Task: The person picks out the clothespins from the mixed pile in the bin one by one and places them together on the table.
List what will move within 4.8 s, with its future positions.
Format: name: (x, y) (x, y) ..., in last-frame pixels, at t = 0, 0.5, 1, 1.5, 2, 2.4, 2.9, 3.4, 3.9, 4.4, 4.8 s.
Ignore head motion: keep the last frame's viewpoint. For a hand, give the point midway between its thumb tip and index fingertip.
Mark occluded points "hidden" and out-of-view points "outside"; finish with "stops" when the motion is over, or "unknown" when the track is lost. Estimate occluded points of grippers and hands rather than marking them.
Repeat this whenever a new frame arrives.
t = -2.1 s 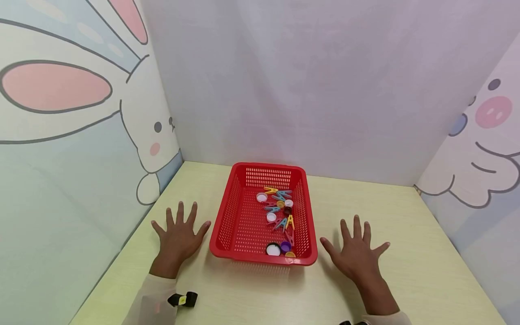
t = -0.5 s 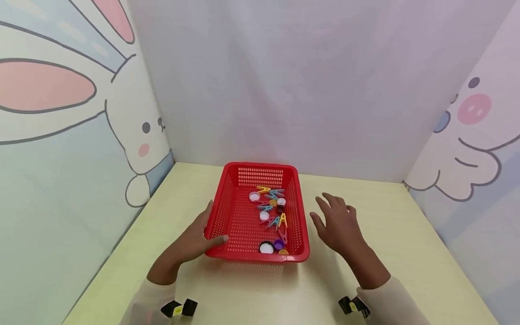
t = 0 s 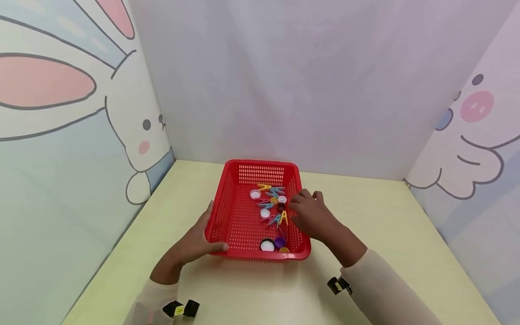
red clothespin: (284, 233) hidden hidden hidden hidden hidden hidden hidden (290, 182) (311, 177) (315, 185)
right hand: (290, 221) (289, 233) (286, 238) (285, 239) (282, 235) (279, 227) (281, 227) (280, 220) (292, 195) (310, 185) (314, 193)

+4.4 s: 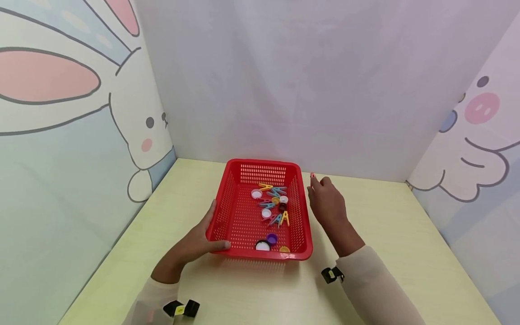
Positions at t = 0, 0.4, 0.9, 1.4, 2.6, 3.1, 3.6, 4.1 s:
red clothespin: (313, 177) (316, 185) (313, 195) (312, 202) (312, 207) stops
right hand: (311, 185) (316, 193) (312, 205) (311, 212) (311, 217) (317, 206) (318, 198) (300, 202)

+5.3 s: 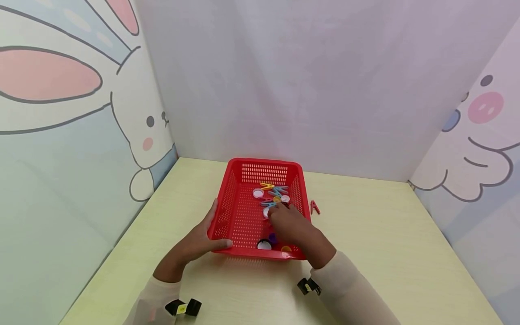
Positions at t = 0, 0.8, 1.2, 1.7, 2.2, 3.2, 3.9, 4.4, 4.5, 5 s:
red clothespin: hidden hidden hidden hidden hidden (267, 205) (270, 194) (272, 198) stops
right hand: (271, 235) (271, 242) (271, 244) (271, 244) (265, 240) (268, 224) (269, 219) stops

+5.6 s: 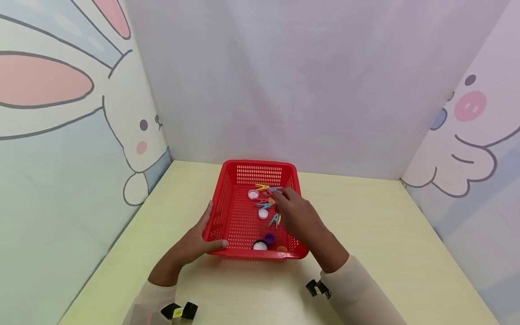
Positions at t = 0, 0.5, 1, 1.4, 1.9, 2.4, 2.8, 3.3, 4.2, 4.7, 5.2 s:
red clothespin: (271, 192) (289, 186) (313, 185) (320, 190) (322, 197) (319, 204) stops
right hand: (274, 208) (291, 198) (315, 190) (320, 192) (323, 199) (320, 207) (318, 210) (320, 211) (319, 214) (323, 210) (322, 201)

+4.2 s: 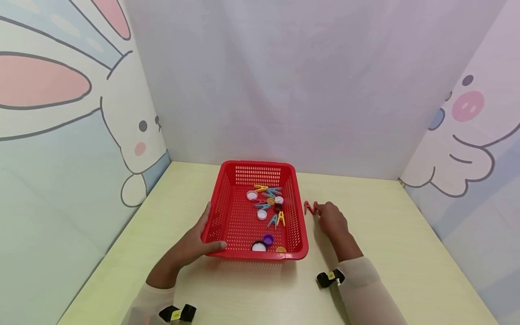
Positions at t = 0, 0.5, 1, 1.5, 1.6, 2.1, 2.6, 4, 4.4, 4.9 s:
right hand: (318, 215) (322, 211) (321, 202) (307, 196) (301, 196) (286, 203) (273, 211) (263, 221) stops

